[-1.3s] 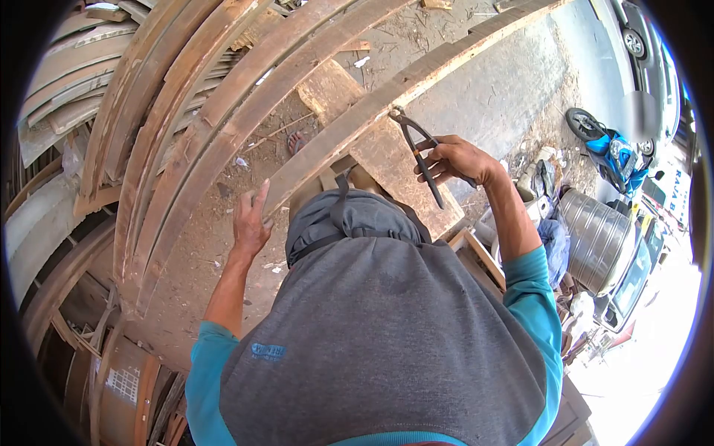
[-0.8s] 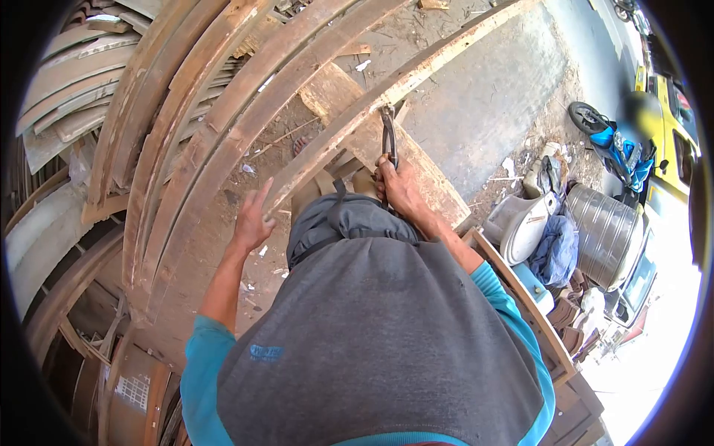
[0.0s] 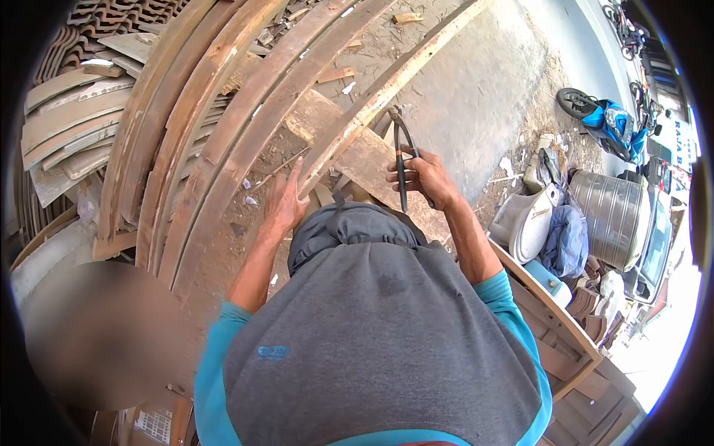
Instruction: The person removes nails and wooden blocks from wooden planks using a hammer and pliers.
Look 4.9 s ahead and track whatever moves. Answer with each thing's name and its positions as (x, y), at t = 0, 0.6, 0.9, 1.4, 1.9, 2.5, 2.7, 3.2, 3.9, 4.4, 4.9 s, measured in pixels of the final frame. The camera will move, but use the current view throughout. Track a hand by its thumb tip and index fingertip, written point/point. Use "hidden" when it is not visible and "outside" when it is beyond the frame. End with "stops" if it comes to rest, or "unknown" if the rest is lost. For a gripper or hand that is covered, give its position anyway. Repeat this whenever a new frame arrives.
black metal pincer pliers: (404, 147) (413, 137) (410, 139) (381, 142) (410, 129) (412, 133) (423, 122) (371, 138) (391, 105) (428, 67) (384, 120)
left hand: (305, 201)/(297, 160) (308, 207)/(299, 165) (309, 204)/(302, 163) (304, 208)/(296, 162) (299, 201)/(293, 161) (303, 204)/(297, 161) (303, 205)/(297, 161) (298, 198)/(292, 160) (296, 195)/(280, 168) (295, 199)/(275, 179) (286, 218)/(271, 191)
right hand: (412, 163)/(400, 150) (426, 146)/(410, 141) (410, 146)/(405, 156) (373, 153)/(371, 158) (412, 141)/(408, 129) (426, 140)/(410, 135) (430, 124)/(419, 130) (362, 156)/(363, 162) (399, 117)/(407, 118) (426, 76)/(435, 83) (384, 140)/(391, 143)

